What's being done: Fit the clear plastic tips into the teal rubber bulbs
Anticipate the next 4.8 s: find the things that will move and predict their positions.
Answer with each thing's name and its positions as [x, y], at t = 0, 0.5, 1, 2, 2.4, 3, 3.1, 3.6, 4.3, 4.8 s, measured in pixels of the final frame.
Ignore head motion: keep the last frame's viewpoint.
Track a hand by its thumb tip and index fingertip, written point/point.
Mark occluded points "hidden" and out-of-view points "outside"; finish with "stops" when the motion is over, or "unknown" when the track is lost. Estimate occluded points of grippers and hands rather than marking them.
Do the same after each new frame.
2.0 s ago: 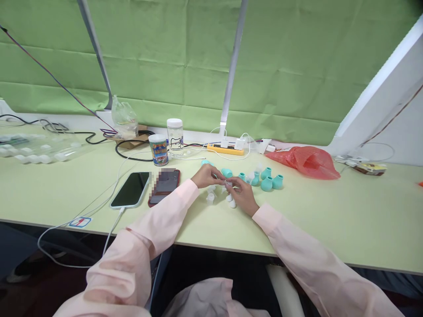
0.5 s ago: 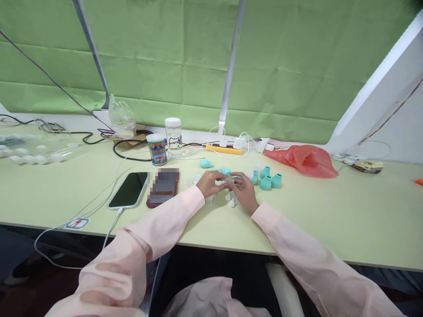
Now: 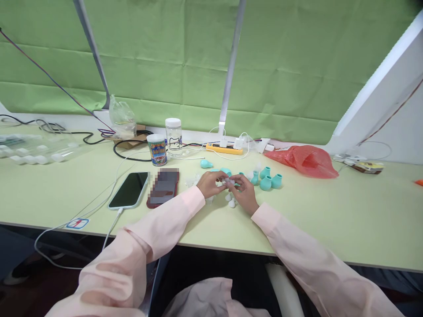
teal rubber bulb: [266, 183] [266, 183] [266, 183] [265, 175] [263, 162] [246, 171] [248, 170] [246, 174] [239, 181] [238, 186]
teal rubber bulb with clear tip: hidden hidden [242, 189] [242, 189] [242, 189] [242, 189] [242, 189] [242, 189] [254, 189] [262, 189]
clear plastic collar: [229, 180] [229, 181] [224, 175] [221, 173] [221, 171] [225, 177] [225, 176] [226, 177] [225, 174] [228, 180]
left hand: [228, 186]/[229, 179] [228, 186]/[229, 177] [227, 179]/[224, 172] [221, 177]/[221, 170] [225, 176]/[220, 170] [228, 181]/[226, 175] [228, 182]/[226, 175] [229, 182]/[227, 174] [228, 179]/[226, 171] [228, 183]/[228, 178]
right hand: [228, 184]/[230, 180] [228, 184]/[231, 179] [240, 180]/[244, 169] [263, 178]/[271, 175] [261, 168]/[269, 161] [242, 175]/[245, 167] [245, 172]/[249, 165] [241, 179]/[241, 177] [236, 183]/[236, 176] [233, 188]/[233, 182]

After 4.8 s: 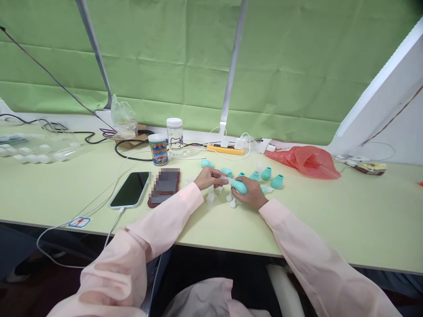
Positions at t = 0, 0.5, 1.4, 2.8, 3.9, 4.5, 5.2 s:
teal rubber bulb: [239, 186] [239, 185] [241, 186] [242, 183] [242, 186] [243, 185] [291, 162]
clear plastic collar: [229, 180] [228, 182] [231, 185] [232, 178] [232, 182] [232, 180] [292, 150]
translucent pointed tip: hidden hidden hidden [227, 175] [228, 180] [228, 179] [290, 142]
left hand: [229, 183]/[229, 178] [228, 186]/[231, 179] [235, 190]/[236, 183] [224, 171]/[222, 169] [225, 176]/[224, 178] [227, 176]/[225, 178] [210, 178]/[213, 176]
right hand: [234, 188]/[234, 182] [232, 189]/[235, 185] [234, 194]/[236, 190] [234, 184]/[234, 183] [233, 187]/[233, 184] [233, 186]/[234, 188] [288, 156]/[292, 155]

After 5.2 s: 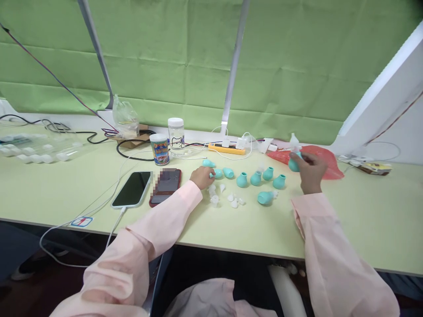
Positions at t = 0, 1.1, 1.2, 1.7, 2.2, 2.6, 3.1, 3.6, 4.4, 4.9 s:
teal rubber bulb: [294, 162] hidden hidden hidden [286, 176] stops
clear plastic collar: [295, 149] [292, 169] stops
translucent pointed tip: [293, 141] [293, 165] stops
clear plastic collar: [231, 197] [231, 197] [231, 197] [231, 197] [231, 197] [231, 197] [230, 188] [228, 181] stops
small clear plastic insert: hidden hidden [218, 181] [220, 178] [223, 181] [229, 185] [223, 177] [226, 180] [227, 180] hidden
left hand: [212, 177]/[215, 176] [214, 182]/[217, 182] [217, 183]/[219, 183] [220, 179]/[223, 179] [224, 181]/[225, 180] [230, 188]/[230, 185] [223, 177]/[223, 175] [225, 182]/[226, 181] [226, 181]/[227, 179] [230, 180]/[229, 178]
right hand: [291, 156]/[296, 154] [285, 170]/[295, 164] [284, 171]/[293, 165] [281, 165]/[297, 153] [247, 204]/[235, 193] [244, 192]/[242, 192] [230, 188]/[229, 181] [229, 181]/[230, 183] stops

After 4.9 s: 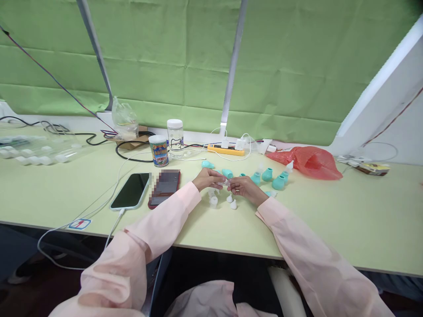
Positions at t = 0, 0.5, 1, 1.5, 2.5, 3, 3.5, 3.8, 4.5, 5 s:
clear plastic collar: [226, 184] [227, 184] [227, 183] [227, 184] [226, 182] [225, 178] [218, 172] [219, 172] [224, 173] [229, 178]
left hand: [228, 181]/[228, 179] [227, 181]/[228, 179] [226, 180]/[227, 178] [227, 181]/[227, 177] [225, 179]/[224, 175] [225, 177]/[224, 172] [221, 172]/[219, 167] [221, 171]/[220, 167] [225, 170]/[224, 166] [228, 180]/[227, 174]
right hand: [229, 181]/[227, 184] [228, 179]/[227, 185] [229, 181]/[227, 184] [228, 181]/[226, 184] [229, 182]/[227, 183] [230, 179]/[227, 178] [234, 180]/[232, 170] [239, 185]/[237, 168] [229, 182]/[230, 177] [233, 185]/[232, 185]

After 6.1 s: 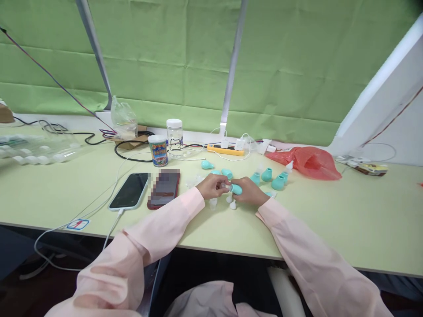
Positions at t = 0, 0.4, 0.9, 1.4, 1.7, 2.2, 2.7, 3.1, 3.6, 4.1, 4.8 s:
teal rubber bulb: [237, 189] [239, 189] [242, 181] [244, 178] [241, 182] [239, 183] [238, 184] [237, 185] [239, 182] [247, 182] [244, 185]
clear plastic collar: [230, 188] [233, 187] [234, 178] [239, 175] [235, 179] [233, 180] [232, 182] [232, 182] [233, 180] [246, 172] [246, 174]
translucent pointed tip: [229, 199] [229, 199] [229, 199] [229, 198] [225, 177] [229, 177] [229, 179] [229, 180] [229, 176] [245, 165] [248, 169]
left hand: [230, 191]/[229, 188] [231, 191]/[234, 189] [231, 182]/[233, 167] [231, 198]/[231, 197] [226, 176]/[224, 175] [229, 176]/[227, 169] [229, 179]/[225, 174] [229, 180]/[224, 177] [230, 179]/[228, 172] [207, 178]/[212, 177] [207, 183]/[213, 183]
right hand: [235, 194]/[232, 191] [237, 196]/[235, 195] [233, 187]/[235, 187] [237, 181]/[238, 183] [236, 185]/[241, 189] [234, 186]/[238, 191] [233, 187]/[237, 191] [232, 187]/[236, 192] [232, 185]/[234, 184] [239, 175]/[247, 178] [240, 174]/[248, 162]

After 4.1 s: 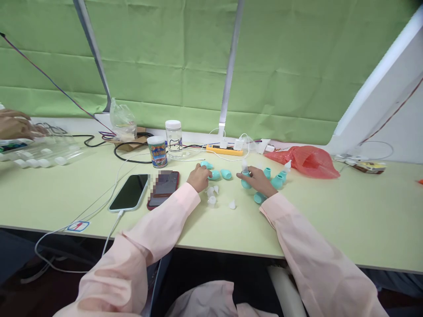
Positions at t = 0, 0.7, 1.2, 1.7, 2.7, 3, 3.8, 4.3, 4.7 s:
clear plastic collar: [215, 189] [215, 189] [217, 193] [218, 196] [225, 188] [225, 188] [228, 185] [227, 184] [227, 181]
left hand: [207, 178]/[212, 177] [207, 183]/[213, 184] [208, 187]/[210, 188] [205, 187]/[211, 187] [222, 186]/[222, 185] [222, 186]/[224, 186] [227, 189]/[226, 182] [226, 185]/[227, 180] [226, 183]/[227, 179]
right hand: [238, 174]/[247, 178] [239, 174]/[246, 162] [219, 200]/[211, 189] [222, 200]/[216, 193] [227, 188]/[225, 188] [227, 188]/[226, 188] [230, 183]/[230, 185] stops

